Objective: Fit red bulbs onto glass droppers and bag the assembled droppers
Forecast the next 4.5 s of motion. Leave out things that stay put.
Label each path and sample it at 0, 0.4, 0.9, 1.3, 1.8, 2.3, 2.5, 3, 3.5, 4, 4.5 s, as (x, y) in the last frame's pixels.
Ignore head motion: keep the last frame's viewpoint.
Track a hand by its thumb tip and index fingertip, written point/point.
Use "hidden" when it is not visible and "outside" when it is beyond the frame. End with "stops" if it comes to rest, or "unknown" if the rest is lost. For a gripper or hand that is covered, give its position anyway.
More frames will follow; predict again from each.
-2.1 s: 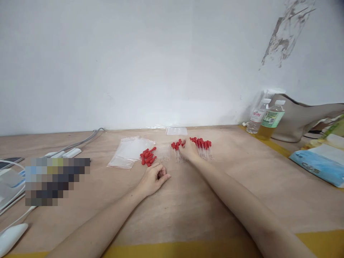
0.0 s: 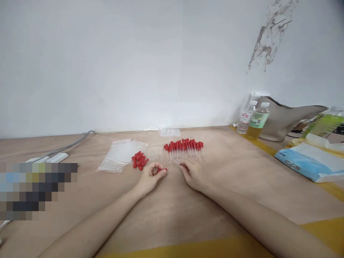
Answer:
red rubber bulb: (162, 170) (164, 169) (164, 172) (165, 178) (164, 180) (168, 169) (184, 148) (182, 145) hidden hidden hidden
clear glass dropper tube: (177, 163) (176, 170) (175, 173) (176, 176) (174, 178) (179, 171) (188, 154) hidden hidden hidden hidden
red rubber bulb: hidden hidden hidden hidden hidden hidden hidden hidden hidden (142, 156) (158, 166)
left hand: (168, 171)/(163, 171) (166, 169)/(166, 168) (168, 173)/(169, 173) (169, 179)/(171, 180) (170, 182)/(171, 183) (166, 178)/(166, 171) (165, 179)/(166, 173) (165, 179)/(166, 176) (155, 166)/(154, 166) (148, 160)/(148, 162) (159, 167)/(160, 167)
right hand: (183, 167)/(180, 167) (180, 173)/(179, 174) (179, 176)/(179, 178) (181, 175)/(178, 177) (177, 177)/(180, 182) (180, 169)/(183, 173) (186, 154)/(190, 160) (181, 146)/(184, 151) (163, 153)/(165, 152) (161, 152)/(162, 150) (185, 166)/(183, 166)

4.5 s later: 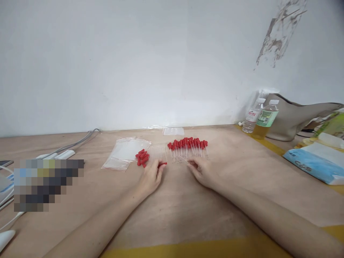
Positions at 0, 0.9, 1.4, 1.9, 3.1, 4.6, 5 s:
red rubber bulb: (162, 164) (170, 172) (171, 179) (170, 181) (174, 177) hidden hidden
clear glass dropper tube: (187, 162) (181, 174) (181, 178) (181, 179) (185, 175) hidden hidden
left hand: (163, 165)/(164, 165) (174, 174)/(174, 175) (174, 180)/(175, 183) (175, 182)/(176, 184) (172, 180)/(174, 177) (168, 176)/(168, 176) (145, 153)/(143, 152)
right hand: (189, 165)/(187, 164) (188, 177)/(186, 179) (188, 177)/(185, 179) (185, 177)/(184, 180) (187, 176)/(185, 177) (164, 154)/(166, 152) (177, 155)/(179, 156)

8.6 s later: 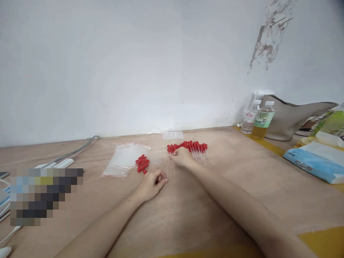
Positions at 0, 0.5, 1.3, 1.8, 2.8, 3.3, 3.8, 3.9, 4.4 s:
clear glass dropper tube: (174, 161) hidden hidden (166, 161) stops
red rubber bulb: hidden hidden (142, 162) (143, 160) (173, 179) (175, 187) (173, 190) (173, 190) (179, 165)
clear glass dropper tube: hidden hidden hidden (193, 165) (183, 181) (184, 185) (184, 188) (184, 188) (189, 170)
left hand: (167, 179)/(165, 181) (167, 180)/(164, 183) (146, 161)/(147, 159) (144, 158)/(144, 159) (177, 181)/(178, 182) (179, 188)/(180, 190) (179, 192)/(181, 192) (179, 191)/(181, 192) (170, 182)/(171, 176)
right hand: (172, 156)/(174, 161) (165, 154)/(168, 155) (162, 157)/(164, 157) (194, 171)/(194, 171) (190, 183)/(188, 185) (191, 183)/(189, 186) (188, 186)/(190, 191) (187, 185)/(190, 192) (191, 171)/(191, 176)

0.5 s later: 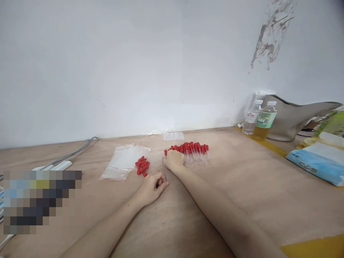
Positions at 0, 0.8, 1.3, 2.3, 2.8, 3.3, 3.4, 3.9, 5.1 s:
red rubber bulb: hidden (142, 164) (143, 162) (174, 182) (176, 190) (174, 194) (174, 194) (180, 167) (166, 151)
clear glass dropper tube: hidden hidden (195, 167) (185, 183) (186, 188) (185, 192) (186, 192) (190, 172) hidden
left hand: (168, 183)/(165, 185) (146, 162)/(147, 161) (144, 160)/(144, 161) (178, 184)/(179, 185) (180, 192)/(182, 193) (181, 195)/(183, 196) (180, 195)/(183, 195) (171, 185)/(172, 178) (145, 166)/(144, 164)
right hand: (166, 156)/(168, 156) (162, 159)/(165, 159) (196, 173)/(195, 174) (192, 186)/(190, 188) (193, 186)/(190, 189) (190, 189)/(192, 195) (189, 189)/(192, 195) (193, 174)/(193, 179) (163, 159)/(166, 158)

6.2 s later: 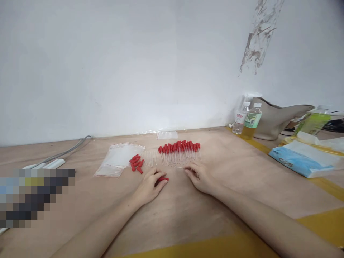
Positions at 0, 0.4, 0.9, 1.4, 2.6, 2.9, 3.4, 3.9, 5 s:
red rubber bulb: (163, 179) (165, 173) (167, 175) (166, 183) (184, 149) (177, 145) (164, 152) hidden hidden
clear glass dropper tube: (182, 168) (179, 174) (177, 176) (177, 180) (189, 156) hidden hidden hidden hidden
red rubber bulb: hidden hidden hidden hidden hidden hidden hidden (138, 166) (164, 176)
left hand: (166, 179)/(168, 176) (167, 174)/(168, 174) (169, 178)/(171, 179) (171, 183)/(171, 185) (161, 180)/(161, 180) (162, 180)/(162, 181) (155, 176)/(155, 177) (141, 172)/(143, 172) (167, 178)/(167, 181)
right hand: (188, 171)/(184, 171) (184, 176)/(181, 176) (182, 180)/(179, 181) (182, 179)/(179, 181) (188, 156)/(187, 161) (175, 148)/(176, 149) (161, 154)/(164, 154) unknown

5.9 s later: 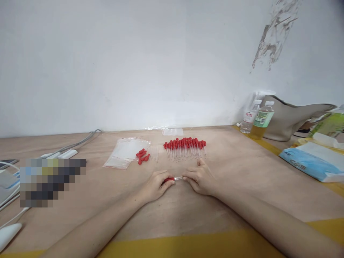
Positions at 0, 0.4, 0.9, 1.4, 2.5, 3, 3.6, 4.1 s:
red rubber bulb: (170, 179) (169, 179) (175, 164) (168, 143) hidden hidden hidden hidden
clear glass dropper tube: (180, 178) (178, 179) (185, 169) (170, 153) hidden hidden hidden hidden
red rubber bulb: hidden hidden hidden hidden (148, 151) (145, 150) (142, 156) (153, 152)
clear glass dropper tube: hidden hidden hidden hidden hidden hidden (160, 156) (181, 149)
left hand: (174, 181)/(174, 183) (174, 180)/(174, 183) (166, 175)/(166, 168) (165, 174)/(166, 173) (150, 150)/(150, 146) (147, 150)/(147, 148) (148, 160)/(145, 157) (153, 154)/(152, 155)
right hand: (186, 177)/(183, 179) (182, 178)/(185, 184) (187, 170)/(188, 174) (168, 146)/(171, 150) (159, 158)/(162, 154) (165, 161)/(168, 158) (163, 156)/(166, 154) (185, 154)/(185, 158)

